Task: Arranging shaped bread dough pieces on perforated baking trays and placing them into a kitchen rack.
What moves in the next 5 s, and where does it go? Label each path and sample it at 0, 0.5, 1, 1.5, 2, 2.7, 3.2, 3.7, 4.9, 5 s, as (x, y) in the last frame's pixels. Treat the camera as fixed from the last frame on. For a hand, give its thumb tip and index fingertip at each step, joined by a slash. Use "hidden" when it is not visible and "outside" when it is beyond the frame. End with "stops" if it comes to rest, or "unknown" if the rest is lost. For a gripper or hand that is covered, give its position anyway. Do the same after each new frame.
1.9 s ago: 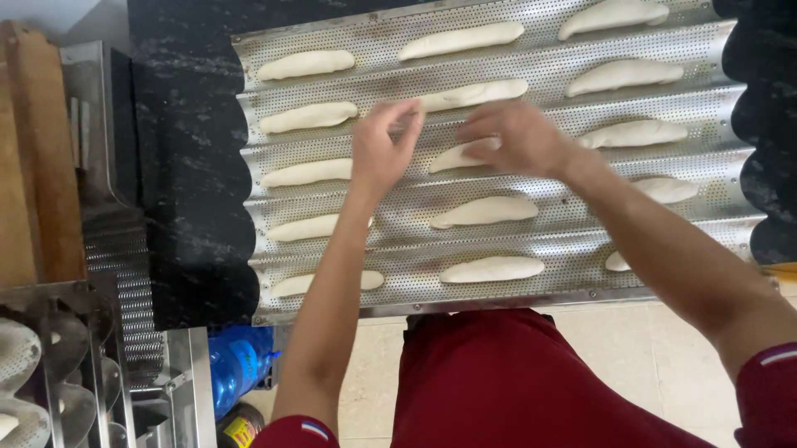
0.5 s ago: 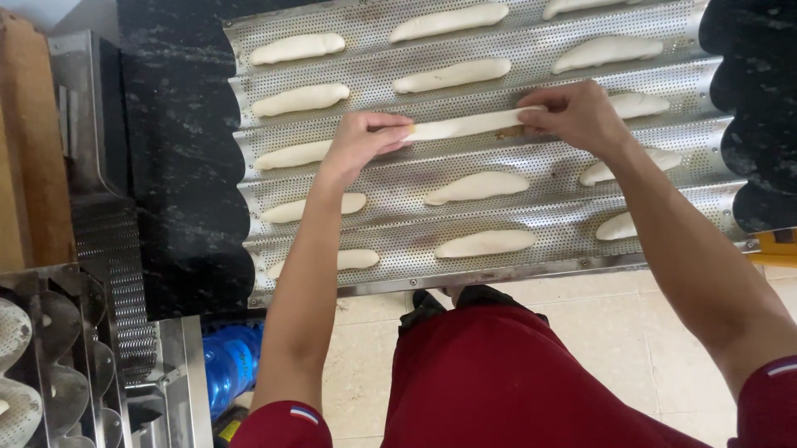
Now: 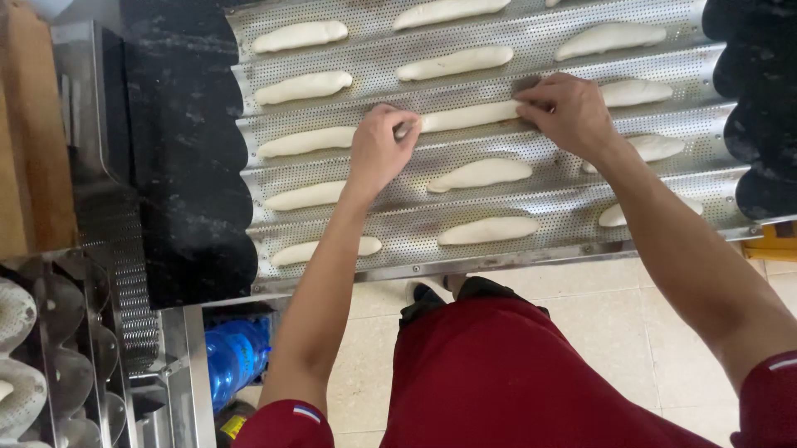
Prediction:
shaped dough piece: (467, 117) (446, 91) stops
shaped dough piece: (481, 174) (461, 164) (468, 147) (469, 138) stops
shaped dough piece: (488, 230) (488, 230) (488, 230) (488, 230) (488, 230) (462, 197) (465, 179) (459, 182) (515, 206) (515, 206)
left hand: (421, 126)/(416, 119) (447, 137)/(445, 134) (474, 148)/(466, 135) (427, 136)/(431, 128) (421, 152)/(411, 147) (460, 164)/(457, 161) (474, 168)/(471, 158) (424, 176)/(429, 170) (521, 71)/(511, 66) (542, 19)/(530, 23)
right hand: (519, 109)/(521, 94) (458, 169)/(453, 152) (489, 157)/(486, 136) (509, 130)/(507, 118) (520, 134)/(522, 116) (466, 197)/(461, 180) (497, 177)/(486, 161) (517, 164)/(510, 156) (577, 15)/(574, 1) outside

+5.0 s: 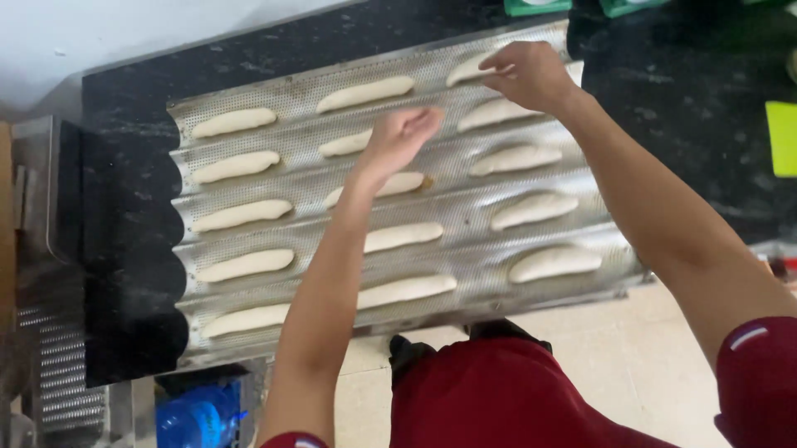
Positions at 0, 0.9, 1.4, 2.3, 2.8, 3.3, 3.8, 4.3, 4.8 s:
shaped dough piece: (473, 67) (498, 43) (512, 64) (509, 51) stops
shaped dough piece: (496, 113) (496, 113) (496, 113) (498, 115) (489, 118) (498, 111) (510, 72) (516, 104) (503, 107)
left hand: (441, 120)/(440, 118) (478, 52)/(475, 40) (460, 78)/(460, 72) (464, 88)/(461, 94) (455, 99)/(451, 127) (468, 95)/(476, 123) (486, 80)/(484, 69) (459, 114)/(459, 107) (445, 121)/(427, 115)
right hand: (484, 85)/(481, 69) (507, 70)/(499, 50) (538, 72)/(537, 56) (494, 123)/(486, 105) (482, 133)/(467, 116) (484, 134)/(474, 107) (521, 92)/(508, 76) (532, 110)/(528, 98) (534, 113)/(536, 93)

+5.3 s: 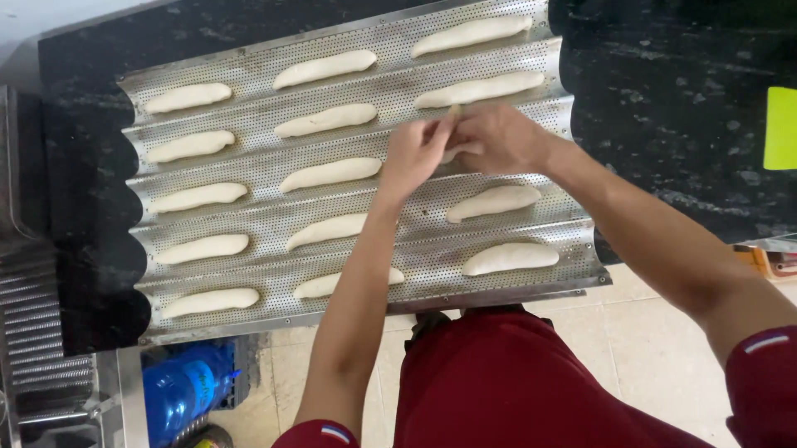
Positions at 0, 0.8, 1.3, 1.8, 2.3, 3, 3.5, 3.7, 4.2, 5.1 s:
shaped dough piece: (461, 151) (485, 122) (487, 136) (478, 132) (431, 131) stops
shaped dough piece: (493, 202) (493, 202) (493, 202) (493, 202) (473, 171) (479, 144) (475, 156) (469, 155) (465, 147) (444, 155)
shaped dough piece: (509, 258) (509, 258) (509, 258) (509, 258) (509, 258) (509, 258) (509, 258) (509, 258) (509, 258) (467, 186)
left hand: (454, 119)/(451, 134) (450, 123)/(450, 114) (442, 139)/(434, 133) (433, 130)/(422, 121) (465, 135)/(476, 155) (449, 142)/(448, 127) (431, 162)/(430, 151) (434, 165)/(424, 154) (434, 154)/(428, 138) (474, 176)/(471, 161)
right hand: (460, 162)/(454, 149) (523, 111)/(520, 103) (539, 123)/(543, 107) (526, 124)/(527, 102) (474, 180)/(463, 155) (522, 128)/(520, 116) (540, 132)/(540, 121) (527, 135)/(534, 117) (521, 132)/(519, 115) (498, 192)/(486, 168)

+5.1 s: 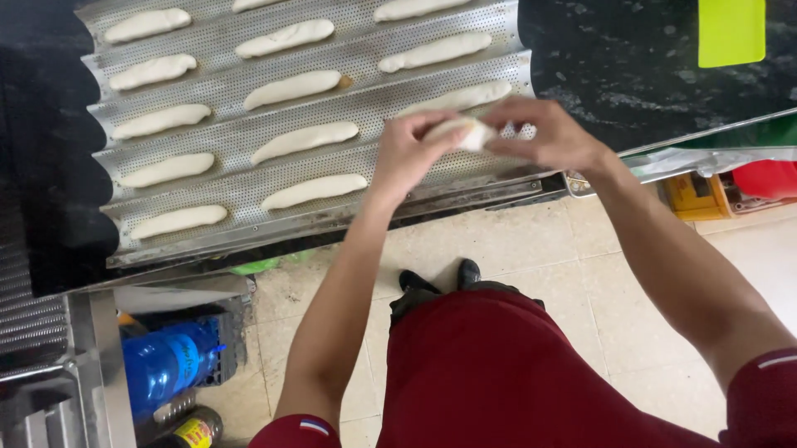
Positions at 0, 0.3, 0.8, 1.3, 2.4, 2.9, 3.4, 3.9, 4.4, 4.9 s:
perforated metal baguette tray: (314, 100) (314, 100) (314, 100) (314, 100) (347, 157) (163, 155) (52, 191) outside outside outside
shaped dough piece: (466, 133) (467, 130) (456, 143) (457, 142) (523, 202) (523, 202) (523, 202) (523, 202) (523, 202) hidden
left hand: (466, 139)/(463, 126) (430, 136)/(431, 123) (402, 158)/(400, 148) (411, 164)/(406, 150) (293, 262)/(293, 250) (5, 366)/(24, 324) outside outside outside outside
right hand: (489, 157)/(478, 134) (514, 123)/(507, 110) (519, 129)/(519, 115) (517, 130)/(515, 114) unknown

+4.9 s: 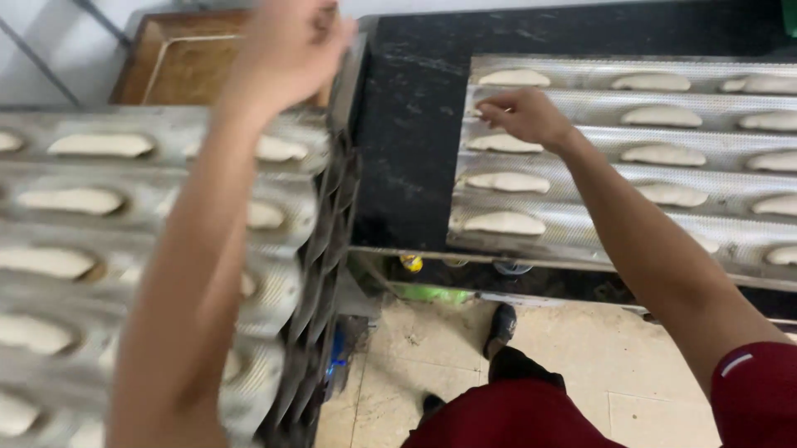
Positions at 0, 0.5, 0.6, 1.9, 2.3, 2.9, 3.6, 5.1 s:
shaped dough piece: (513, 78) (513, 78) (513, 78) (528, 49) (538, 11) (543, 27) outside outside
shaped dough piece: (483, 111) (483, 111) (483, 111) (483, 111) (483, 111) (483, 111) (515, 90) (526, 65)
left hand: (349, 21)/(339, 18) (460, 103)/(447, 100) (459, 115)/(443, 110) (518, 70)/(521, 91) (525, 59)/(531, 61) (502, 85)/(499, 81) (513, 98)/(512, 102) (490, 117)/(488, 110)
right hand: (484, 110)/(481, 107) (534, 87)/(534, 79) (536, 87)/(536, 80) (533, 99)/(532, 79) (556, 72)/(553, 66) (580, 96)/(581, 83) (516, 130)/(514, 120) (567, 119)/(569, 112)

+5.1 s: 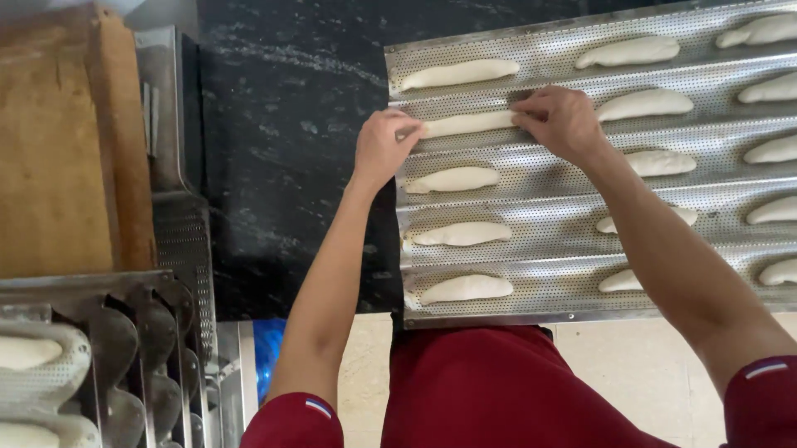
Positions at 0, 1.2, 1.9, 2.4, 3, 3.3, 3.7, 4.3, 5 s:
shaped dough piece: (466, 123) (434, 117) stops
shaped dough piece: (452, 180) (452, 151) (457, 156) (457, 153) (448, 137) stops
shaped dough piece: (462, 234) (462, 234) (462, 234) (462, 234) (455, 186) (463, 179) (465, 167) (467, 166) (470, 149)
shaped dough piece: (466, 290) (466, 290) (466, 290) (466, 290) (466, 290) (466, 290) (466, 290) (466, 290) (439, 238)
left hand: (422, 132)/(417, 120) (455, 149)/(451, 136) (415, 150)/(417, 141) (421, 152)/(417, 143) (446, 151)/(447, 167) (463, 169)/(454, 160) (439, 165)/(442, 155) (426, 170)/(415, 163) (431, 175)/(428, 166)
right hand: (516, 118)/(517, 106) (474, 163)/(469, 141) (507, 140)/(508, 124) (504, 137)/(504, 122) (460, 189)/(449, 172) (477, 182)/(471, 161) (497, 156)/(496, 148) (512, 159)/(516, 144) (451, 218)/(439, 201)

